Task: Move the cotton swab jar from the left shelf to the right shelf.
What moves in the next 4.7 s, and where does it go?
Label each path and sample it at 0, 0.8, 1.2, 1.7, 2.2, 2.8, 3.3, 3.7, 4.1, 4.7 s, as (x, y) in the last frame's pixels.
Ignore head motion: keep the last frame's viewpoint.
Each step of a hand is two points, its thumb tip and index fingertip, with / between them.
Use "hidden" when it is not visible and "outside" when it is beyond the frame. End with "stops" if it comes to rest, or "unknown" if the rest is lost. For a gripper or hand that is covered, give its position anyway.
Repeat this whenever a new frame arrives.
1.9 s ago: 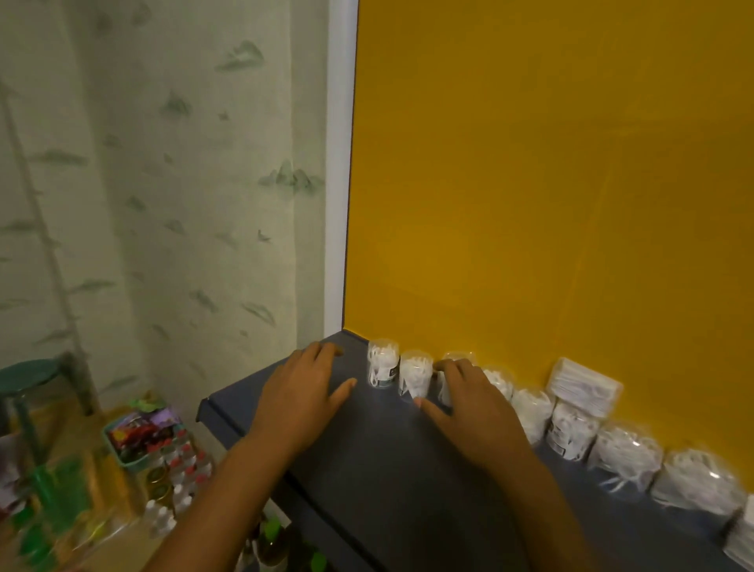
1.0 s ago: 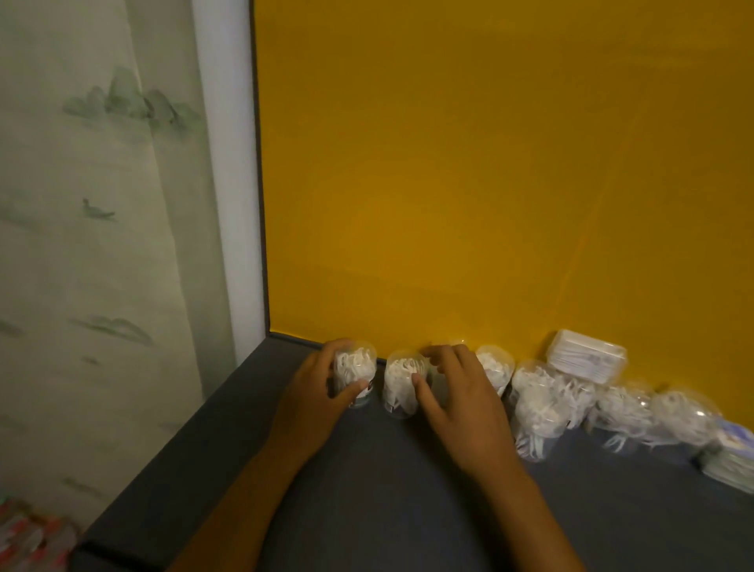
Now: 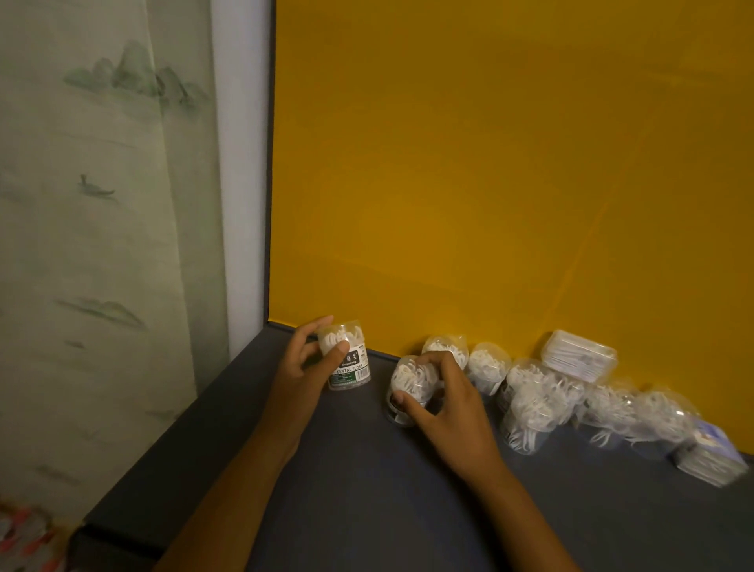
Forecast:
small clear swab jar with black label: (345, 356) (676, 496) outside outside outside outside outside outside outside outside
small clear swab jar with black label: (411, 388) outside outside outside outside outside outside outside outside outside
left hand: (342, 345)/(333, 315) (731, 515)/(678, 428) outside outside outside outside outside outside outside outside
right hand: (397, 393)/(417, 363) outside outside unknown

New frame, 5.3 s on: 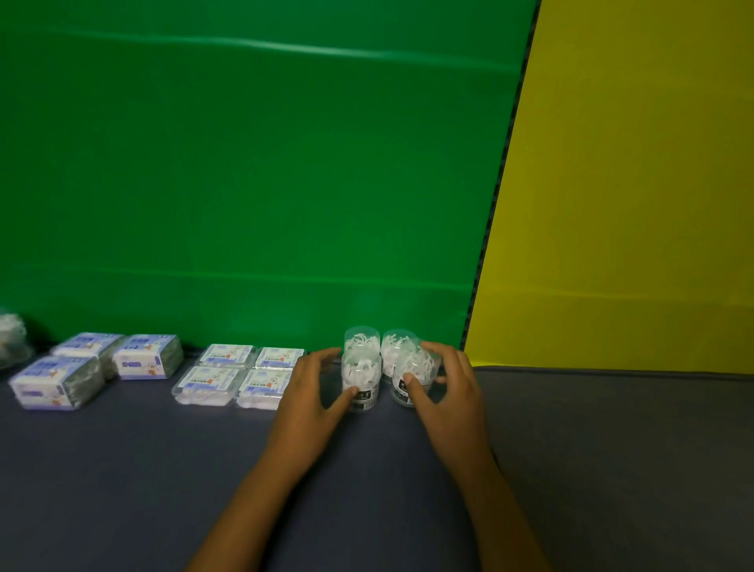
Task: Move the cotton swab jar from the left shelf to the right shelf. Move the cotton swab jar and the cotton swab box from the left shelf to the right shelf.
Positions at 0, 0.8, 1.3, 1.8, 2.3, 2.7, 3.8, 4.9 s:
small clear swab jar with black label: (413, 376) (397, 375) (398, 385) stops
left hand: (357, 391)/(342, 351) (247, 407)/(244, 369) outside unknown
right hand: (407, 375)/(422, 343) (379, 373)/(389, 345) (41, 457)/(95, 383) outside outside outside outside outside

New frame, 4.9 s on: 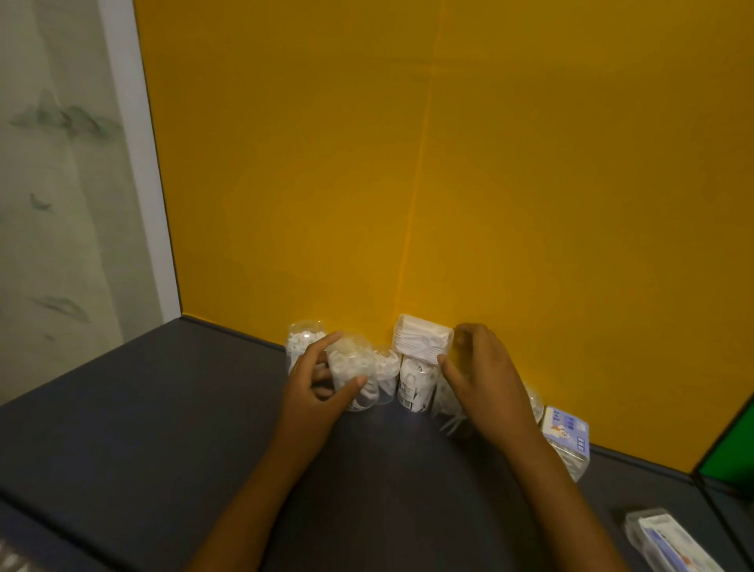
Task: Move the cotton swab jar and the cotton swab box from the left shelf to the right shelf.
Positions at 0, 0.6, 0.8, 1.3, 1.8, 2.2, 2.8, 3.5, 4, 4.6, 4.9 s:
small clear swab jar: (352, 375) (350, 374) (352, 382) (389, 434) outside hidden hidden outside outside hidden hidden
flat clear cotton swab box: (422, 339) (428, 334) (452, 347) (535, 443) outside hidden hidden outside outside outside outside
left hand: (363, 379)/(342, 336) (358, 376)/(335, 338) (363, 385)/(340, 341) (392, 445)/(378, 373) outside/(621, 478) unknown
right hand: (440, 356)/(457, 331) (444, 354)/(452, 332) (474, 372)/(485, 346) (564, 475)/(590, 454) outside unknown

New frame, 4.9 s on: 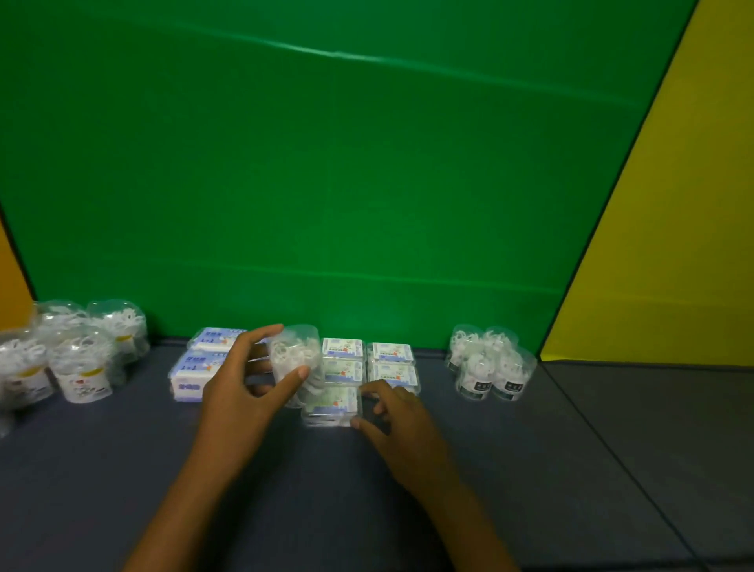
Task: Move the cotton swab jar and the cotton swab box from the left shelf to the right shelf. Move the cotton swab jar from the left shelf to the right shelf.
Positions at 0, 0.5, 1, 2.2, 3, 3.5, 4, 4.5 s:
small clear swab jar: (297, 363) (425, 376) (514, 400) (536, 427) hidden hidden hidden hidden
left hand: (306, 373)/(287, 331) (436, 389)/(406, 346) (507, 416)/(482, 373) (252, 459)/(188, 396) unknown
right hand: (354, 414)/(358, 390) (512, 374)/(519, 357) (549, 381)/(558, 354) (368, 411)/(377, 353) outside outside outside outside

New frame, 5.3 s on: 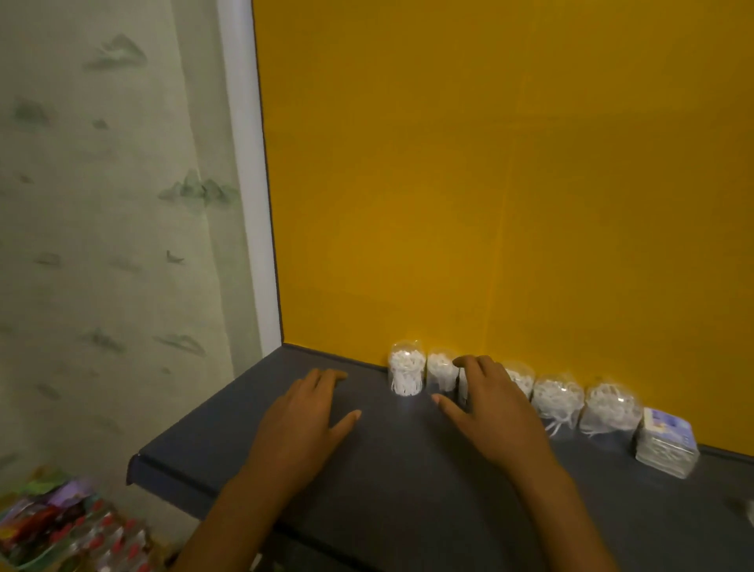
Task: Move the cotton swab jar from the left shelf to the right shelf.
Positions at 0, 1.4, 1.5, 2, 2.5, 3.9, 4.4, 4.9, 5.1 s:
large swab jar with cartoon label: (406, 369) (385, 343) (381, 345) (375, 348) (353, 382) outside outside outside outside
small clear swab jar with black label: (442, 374) (442, 374) (436, 376) (444, 369) (458, 399) hidden outside outside outside
left hand: (363, 403)/(349, 362) (378, 337)/(372, 320) (378, 336)/(376, 323) (382, 344)/(381, 333) (345, 391)/(355, 367) unknown
right hand: (433, 393)/(452, 361) (429, 374)/(438, 351) (425, 378)/(433, 355) (428, 368)/(452, 331) (448, 424)/(444, 366) unknown

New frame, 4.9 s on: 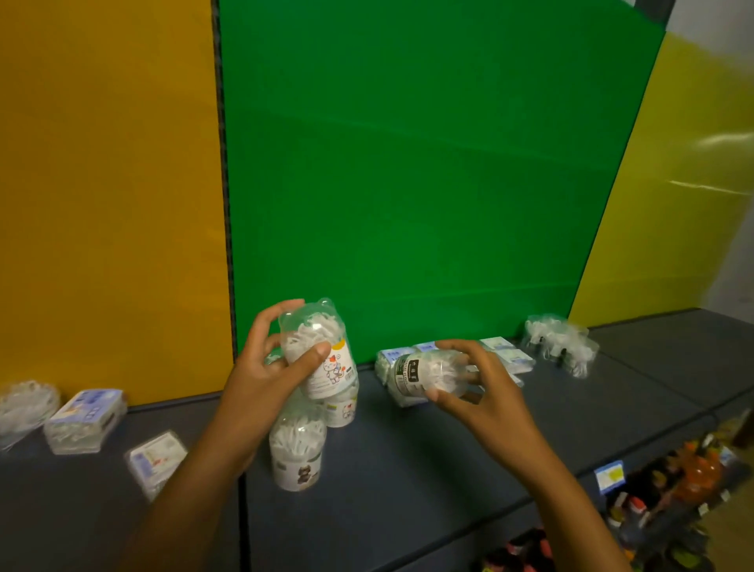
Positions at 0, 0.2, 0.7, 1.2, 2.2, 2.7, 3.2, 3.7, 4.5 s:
large swab jar with cartoon label: (319, 350) (338, 347) (357, 394) (356, 426) stops
small clear swab jar with black label: (431, 374) (436, 358) (434, 363) (432, 375) (630, 374) (722, 388) (671, 349) (621, 344) (629, 348)
left hand: (324, 348)/(304, 302) (356, 348)/(332, 303) (383, 403)/(369, 355) (375, 430)/(357, 385) (551, 386)/(534, 359) (643, 397)/(616, 367) (611, 356)/(584, 337) (589, 351)/(565, 334) (611, 377)/(588, 360)
right hand: (430, 392)/(439, 349) (437, 368)/(446, 332) (435, 376)/(439, 339) (432, 383)/(433, 345) (629, 386)/(636, 356) (722, 392)/(727, 364) (673, 352)/(674, 333) (619, 347)/(618, 324) (623, 347)/(614, 326)

